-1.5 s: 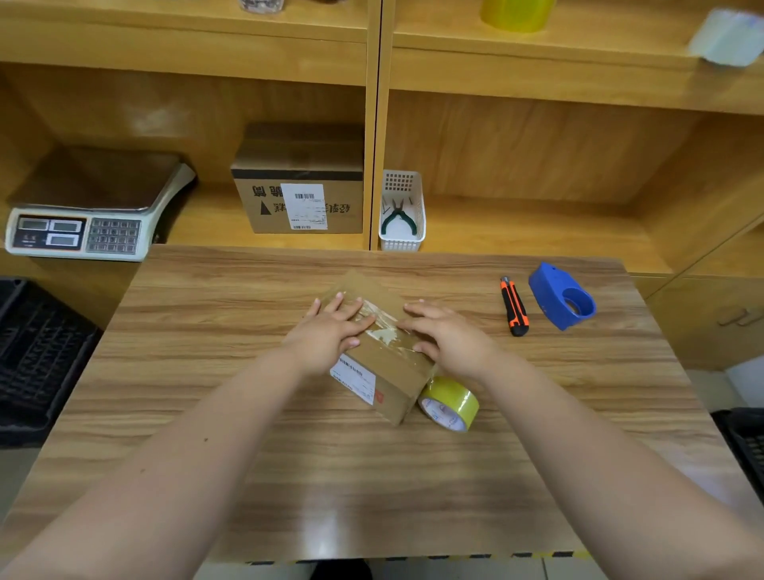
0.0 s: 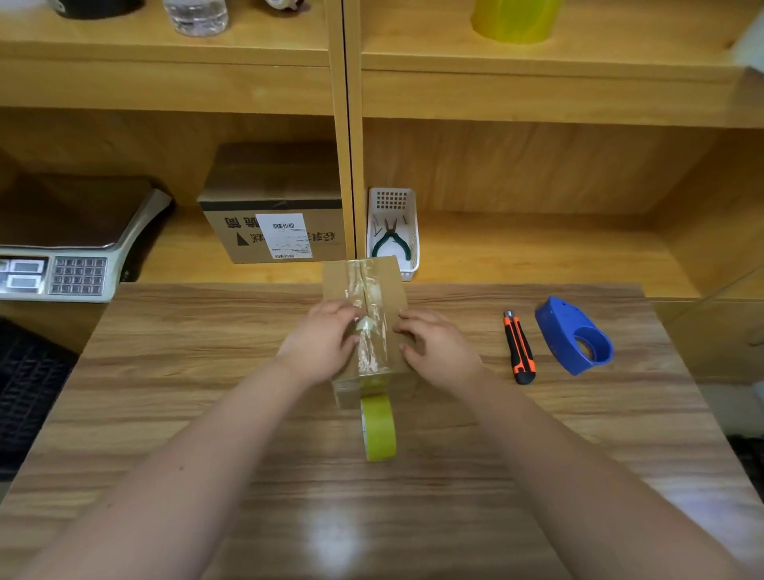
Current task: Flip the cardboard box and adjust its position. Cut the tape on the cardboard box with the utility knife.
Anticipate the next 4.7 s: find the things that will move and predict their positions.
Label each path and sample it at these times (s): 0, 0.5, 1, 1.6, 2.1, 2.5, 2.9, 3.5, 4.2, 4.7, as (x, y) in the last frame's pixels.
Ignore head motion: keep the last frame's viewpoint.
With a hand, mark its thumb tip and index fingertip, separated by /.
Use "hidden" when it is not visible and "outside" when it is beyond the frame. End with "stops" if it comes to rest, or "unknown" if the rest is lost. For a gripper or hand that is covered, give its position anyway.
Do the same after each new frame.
yellow tape roll: (378, 427) (378, 427) (378, 427) (382, 429) (383, 451) (380, 460) (378, 464) (382, 464) (383, 466) (371, 489)
orange and black utility knife: (519, 347) (518, 339) (514, 348) (472, 343) (463, 362) (451, 395) (430, 402) (422, 408) (440, 410) (468, 463)
left hand: (359, 333)/(363, 308) (345, 352)/(338, 324) (326, 373)/(337, 395) (390, 414)/(386, 429) (386, 440)/(382, 453) (386, 449)/(376, 464) (384, 449)/(371, 464) (387, 448)/(384, 459) (389, 455)/(383, 463) (380, 499)/(358, 504)
right hand: (403, 342)/(395, 325) (518, 363)/(521, 352) (506, 365)/(523, 370) (480, 371)/(470, 353) (480, 378)/(472, 369) (453, 411)/(492, 405) (430, 422)/(472, 400) (425, 426)/(466, 407) (442, 431)/(479, 409) (478, 461)/(504, 483)

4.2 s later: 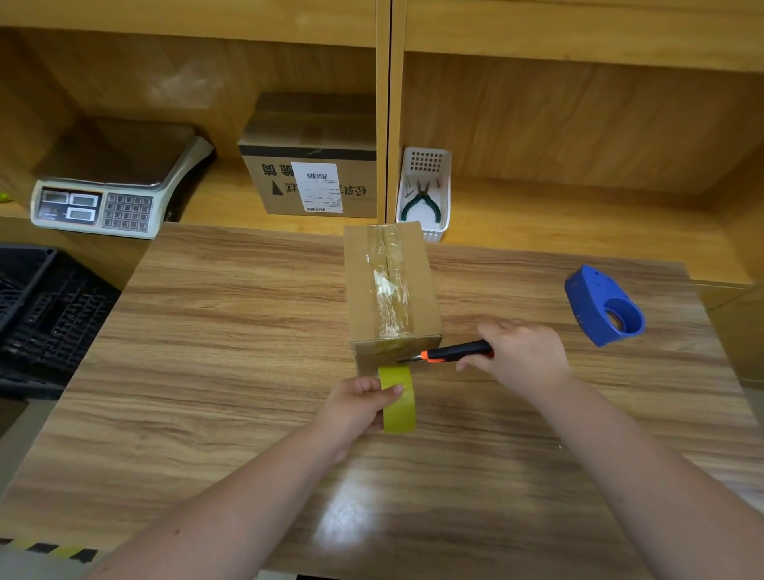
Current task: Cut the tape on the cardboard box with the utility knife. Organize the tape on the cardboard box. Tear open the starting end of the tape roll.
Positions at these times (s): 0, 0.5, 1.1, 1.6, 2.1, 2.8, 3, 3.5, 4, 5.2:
yellow tape roll: (396, 399) (383, 422) (369, 427) (367, 431) (364, 431) (364, 431) (364, 431) (364, 431) (364, 431) (376, 424)
orange and black utility knife: (457, 352) (480, 409) (464, 467) (460, 471) (436, 459) stops
left hand: (403, 388)/(396, 394) (391, 430)/(370, 430) (375, 460)/(370, 449) (370, 417)/(368, 391) (387, 358)/(381, 301) (380, 338)/(390, 304) (379, 341)/(387, 307) (377, 347)/(380, 315) (358, 343)/(387, 302) (384, 433)/(387, 399)
right hand: (456, 371)/(496, 353) (490, 407)/(514, 430) (473, 459)/(482, 493) (466, 451)/(481, 479) (412, 359)/(420, 311) (391, 342)/(400, 315) (392, 344)/(401, 316) (396, 347)/(401, 319) (429, 349)/(401, 305) (384, 441)/(390, 409)

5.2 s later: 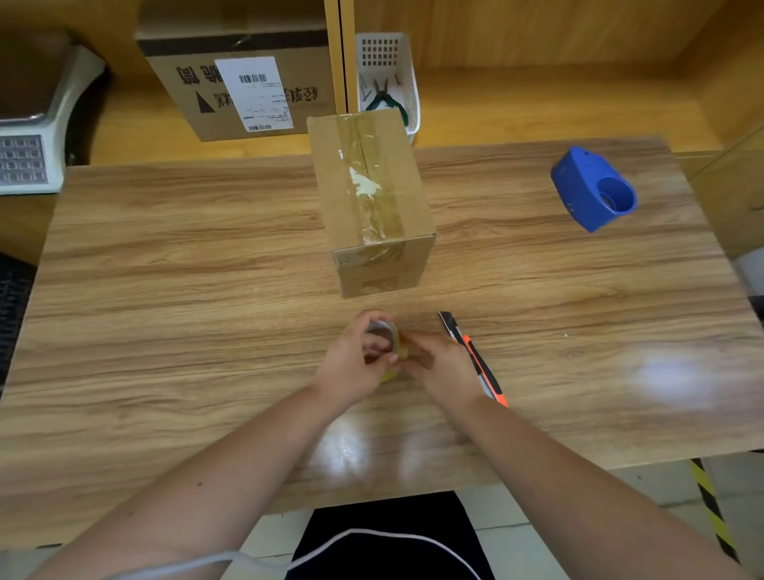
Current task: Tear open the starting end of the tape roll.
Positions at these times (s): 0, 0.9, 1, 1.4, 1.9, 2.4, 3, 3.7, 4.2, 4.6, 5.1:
left hand: (396, 355)/(393, 321) (370, 347)/(369, 307) (368, 348)/(372, 310) (370, 348)/(372, 308) (372, 345)/(366, 304) (372, 344)/(363, 302) (364, 343)/(354, 302) (367, 346)/(355, 303) (370, 346)/(358, 303) (365, 347)/(353, 304) (363, 348)/(347, 302)
right hand: (397, 364)/(396, 331) (382, 349)/(390, 322) (382, 349)/(391, 329) (385, 347)/(397, 327) (384, 345)/(396, 326) (382, 346)/(394, 323) (378, 339)/(380, 307) (379, 342)/(392, 323) (380, 347)/(394, 326) (376, 347)/(392, 332) (372, 340)/(379, 321)

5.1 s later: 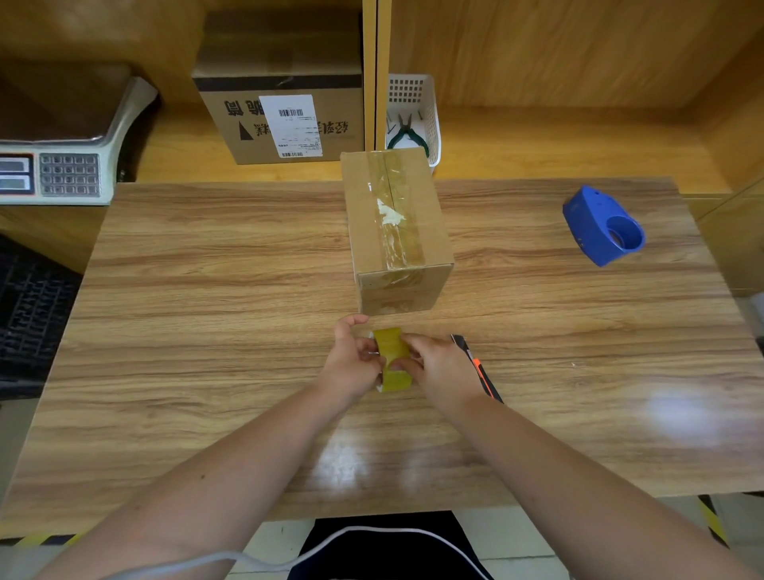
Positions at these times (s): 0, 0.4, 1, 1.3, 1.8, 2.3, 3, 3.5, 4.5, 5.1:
yellow tape roll: (392, 359) (396, 359) (403, 358) (403, 359) (404, 357) (407, 355) (419, 361) (427, 362) (424, 361) (436, 348)
left hand: (380, 365)/(368, 320) (384, 364)/(372, 320) (390, 363)/(381, 319) (391, 362)/(380, 318) (399, 360)/(382, 316) (395, 364)/(384, 319) (436, 372)/(421, 330) (439, 372)/(426, 331) (443, 369)/(422, 329) (452, 344)/(431, 318)
right hand: (390, 358)/(396, 340) (405, 348)/(410, 345) (423, 337)/(416, 342) (429, 338)/(418, 339) (426, 347)/(419, 341) (427, 343)/(423, 344) (432, 345)/(431, 342) (432, 325)/(435, 328) (437, 335)/(435, 339) (457, 310)/(449, 315)

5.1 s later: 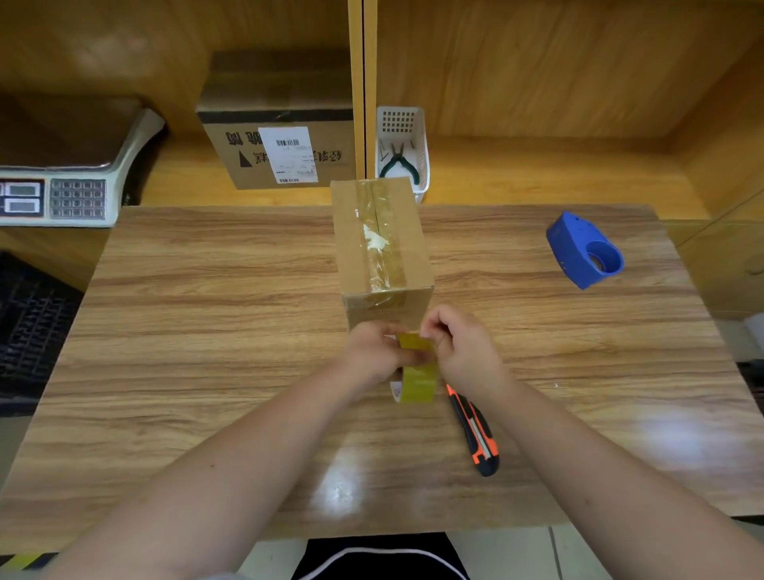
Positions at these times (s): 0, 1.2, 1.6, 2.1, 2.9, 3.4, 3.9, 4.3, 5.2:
yellow tape roll: (415, 367) outside hidden hidden hidden hidden hidden hidden hidden

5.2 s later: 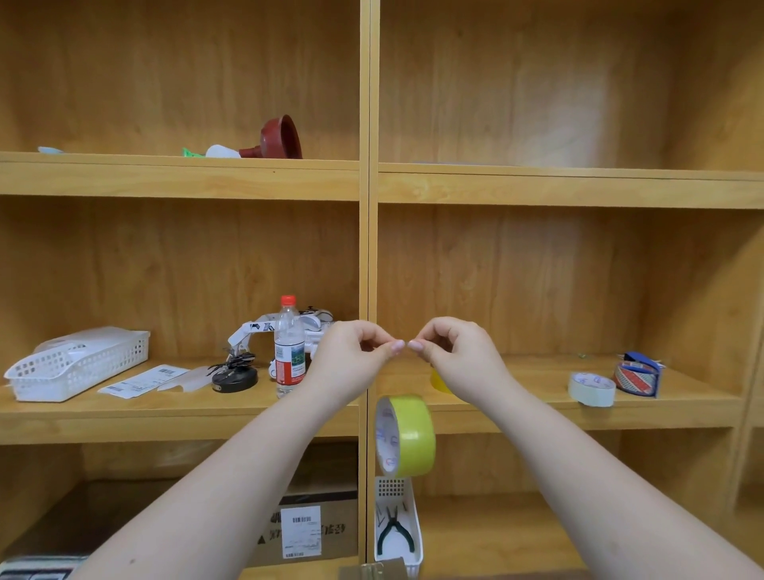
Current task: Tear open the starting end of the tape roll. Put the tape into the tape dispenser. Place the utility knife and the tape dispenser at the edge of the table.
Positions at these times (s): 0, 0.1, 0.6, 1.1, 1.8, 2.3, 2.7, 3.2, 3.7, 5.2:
yellow tape roll: (405, 437) (403, 438) (398, 431) (392, 430) (361, 465) (450, 516) (569, 531) (651, 569) outside outside
left hand: (402, 339)/(400, 351) (398, 339)/(399, 356) (396, 378)/(381, 384) (403, 407)/(375, 375) (371, 472)/(360, 424) (456, 544)/(454, 491) (565, 560)/(571, 511) outside/(612, 533) outside/(647, 579) outside
right hand: (410, 340)/(417, 353) (407, 341)/(414, 354) (396, 339)/(403, 350) (400, 347)/(406, 361) (381, 425)/(385, 429) (470, 492)/(465, 486) (575, 568)/(568, 508) outside/(645, 552) outside outside

